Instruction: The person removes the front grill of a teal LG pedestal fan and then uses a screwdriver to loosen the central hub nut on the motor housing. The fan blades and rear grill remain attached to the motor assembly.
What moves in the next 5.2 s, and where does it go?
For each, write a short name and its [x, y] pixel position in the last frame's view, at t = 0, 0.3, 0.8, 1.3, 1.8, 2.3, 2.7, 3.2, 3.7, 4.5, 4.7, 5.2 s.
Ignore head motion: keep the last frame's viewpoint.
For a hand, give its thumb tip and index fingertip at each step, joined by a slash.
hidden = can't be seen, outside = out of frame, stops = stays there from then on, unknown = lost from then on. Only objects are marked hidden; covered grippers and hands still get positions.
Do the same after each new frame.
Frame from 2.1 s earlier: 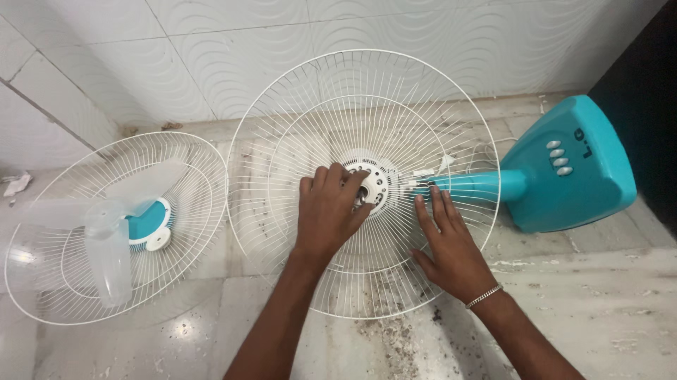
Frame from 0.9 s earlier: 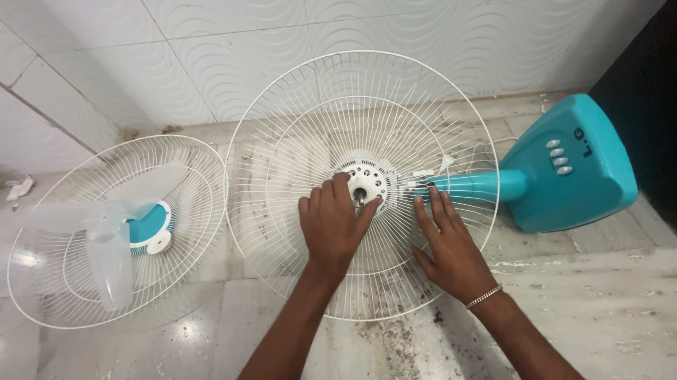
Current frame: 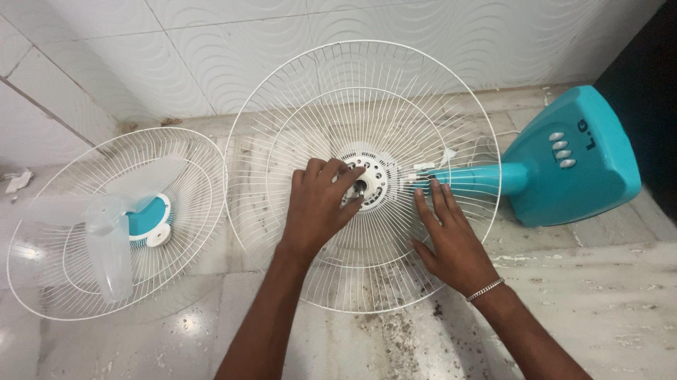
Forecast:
left hand: [359, 201]/[360, 172] [373, 194]/[344, 183] [361, 207]/[374, 174] [375, 196]/[356, 169] [353, 206]/[360, 172] [355, 204]/[351, 176] [376, 203]/[345, 181] [365, 202]/[365, 170] [370, 198]/[349, 172] [354, 207]/[351, 169] [365, 204]/[344, 173] [361, 211]/[359, 171]
right hand: [410, 243]/[414, 186] [410, 243]/[413, 186] [410, 244]/[412, 186] [409, 243]/[414, 188] [417, 231]/[425, 182] [475, 201]/[481, 194] [477, 196]/[489, 177] [481, 190]/[489, 176] [469, 198]/[486, 176] stops

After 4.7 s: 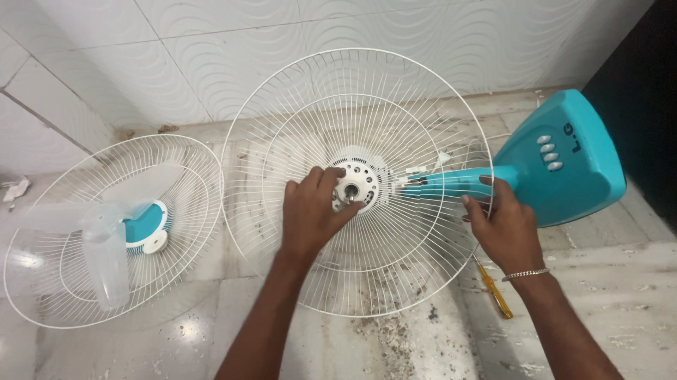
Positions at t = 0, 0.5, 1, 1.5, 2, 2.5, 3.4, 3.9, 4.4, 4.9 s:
white plastic ring nut: [349, 191] [349, 193] [346, 194] [348, 196] [350, 196] [349, 198] [350, 196] [351, 195] [348, 195] [345, 205]
left hand: [361, 208]/[341, 178] [358, 215]/[355, 175] [369, 196]/[330, 195] [354, 217]/[354, 180] [367, 204]/[339, 176] [347, 215]/[352, 183] [356, 221]/[330, 189] [332, 255]/[311, 197] [358, 242]/[324, 179] [349, 239]/[324, 180]
right hand: [465, 200]/[481, 180] [465, 201]/[481, 182] [461, 202]/[477, 176] [464, 200]/[482, 177] [466, 198]/[483, 177] [456, 196]/[493, 151] [390, 240]/[390, 201] [353, 222]/[367, 185] [340, 208]/[353, 178] [344, 226]/[343, 184]

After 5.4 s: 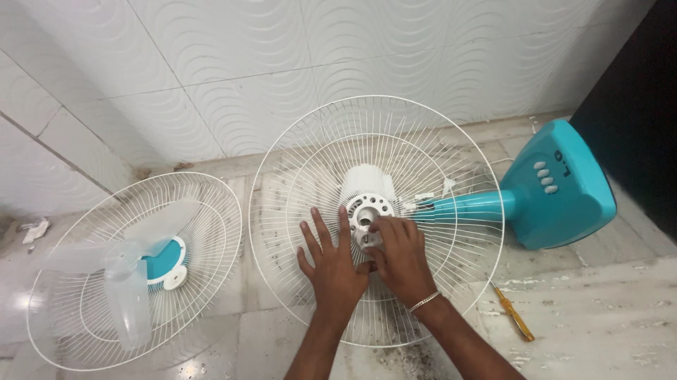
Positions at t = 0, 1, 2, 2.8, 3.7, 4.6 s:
white plastic ring nut: [369, 237] [440, 254] [402, 231] [341, 212] [196, 235] hidden
left hand: [372, 265]/[341, 211] [387, 235]/[364, 204] [407, 238]/[398, 215] [348, 222]/[337, 202] [208, 234]/[174, 228] [243, 226]/[199, 211]
right hand: [366, 250]/[372, 230] [454, 271]/[461, 250] [418, 259]/[417, 243] [428, 279]/[432, 230] [413, 300]/[398, 250] [411, 298]/[400, 247]

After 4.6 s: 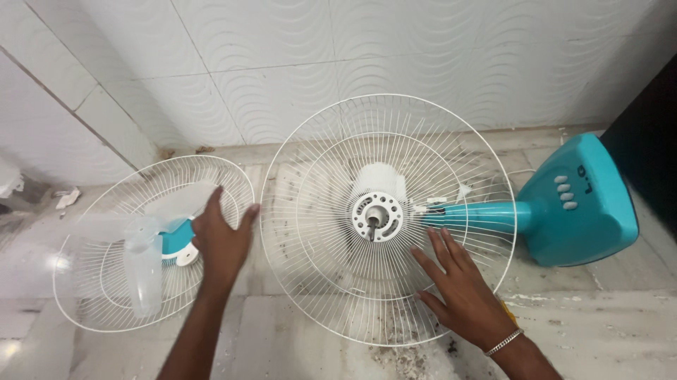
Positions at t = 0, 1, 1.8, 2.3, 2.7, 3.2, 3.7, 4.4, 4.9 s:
teal fan body with white motor: [515, 216] [515, 216] [517, 212] [508, 204] stops
left hand: [259, 208]/[219, 190] [321, 228]/[258, 199] [286, 214]/[269, 218] [278, 211]/[258, 224] [269, 214]/[251, 217] [286, 212]/[250, 208] [294, 225]/[267, 225] [272, 240]/[277, 222] [273, 248]/[279, 227]
right hand: [417, 296]/[410, 245] [527, 246]/[562, 223] [588, 232]/[630, 192] [574, 231]/[623, 192] [484, 259]/[547, 208] [468, 274]/[514, 226] [480, 260]/[512, 226] [507, 242]/[539, 221] [557, 214]/[620, 164]

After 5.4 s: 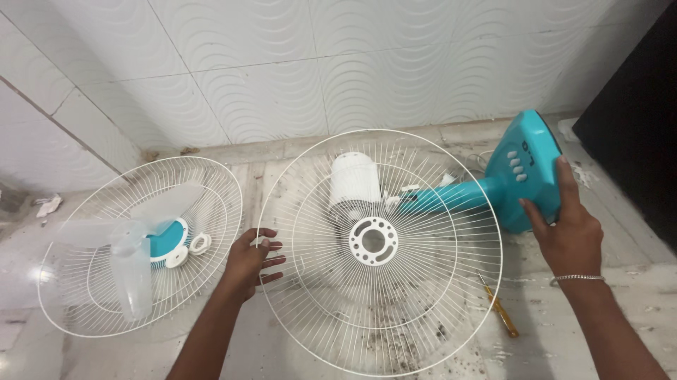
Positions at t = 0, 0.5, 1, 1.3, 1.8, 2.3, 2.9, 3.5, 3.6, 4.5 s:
white wire rear grill with perforated hub: [373, 241] [353, 211] [376, 180] [400, 182] [429, 167] [509, 122] [522, 121] [504, 134] [505, 133] [604, 127]
teal fan body with white motor: [478, 192] [476, 195] [481, 194] [481, 194] [481, 194] [481, 194] [483, 195] [446, 191] [436, 189] [400, 202]
left hand: [268, 240]/[274, 237] [247, 241]/[254, 236] [271, 245]/[273, 237] [289, 238]/[287, 230] [286, 238]/[295, 222] [374, 243]/[362, 211] [396, 216]/[388, 194] [367, 216]/[360, 195] [358, 214]/[354, 194] [324, 241]/[315, 214]
right hand: [520, 203]/[563, 158] [512, 223]/[572, 171] [543, 237]/[530, 209] [503, 263]/[518, 229] [545, 275]/[552, 220] [558, 254]/[605, 211] [568, 233]/[607, 209] [570, 238]/[603, 209] [574, 237]/[604, 210] [638, 237]/[662, 223]

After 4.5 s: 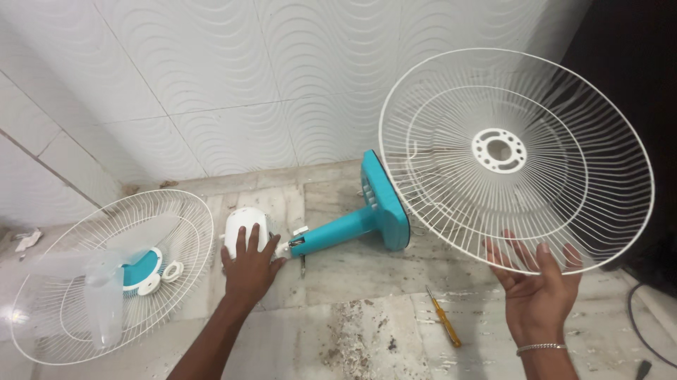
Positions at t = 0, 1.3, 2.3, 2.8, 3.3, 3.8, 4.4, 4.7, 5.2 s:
white wire rear grill with perforated hub: [498, 151] [471, 180] [464, 193] [458, 196] stops
left hand: [284, 261]/[277, 235] [300, 276]/[278, 240] [299, 265]/[275, 231] [294, 267]/[273, 230] [281, 266]/[258, 220] [265, 272]/[229, 231] [258, 289]/[231, 229] [256, 291]/[229, 230] [255, 299]/[228, 236]
right hand: [542, 246]/[568, 233] [503, 235]/[529, 232] [496, 251]/[515, 250] [493, 246]/[553, 231] [426, 257]/[434, 235] [395, 256]/[420, 215] [389, 252]/[412, 225] [394, 248]/[415, 224] [395, 248]/[414, 240]

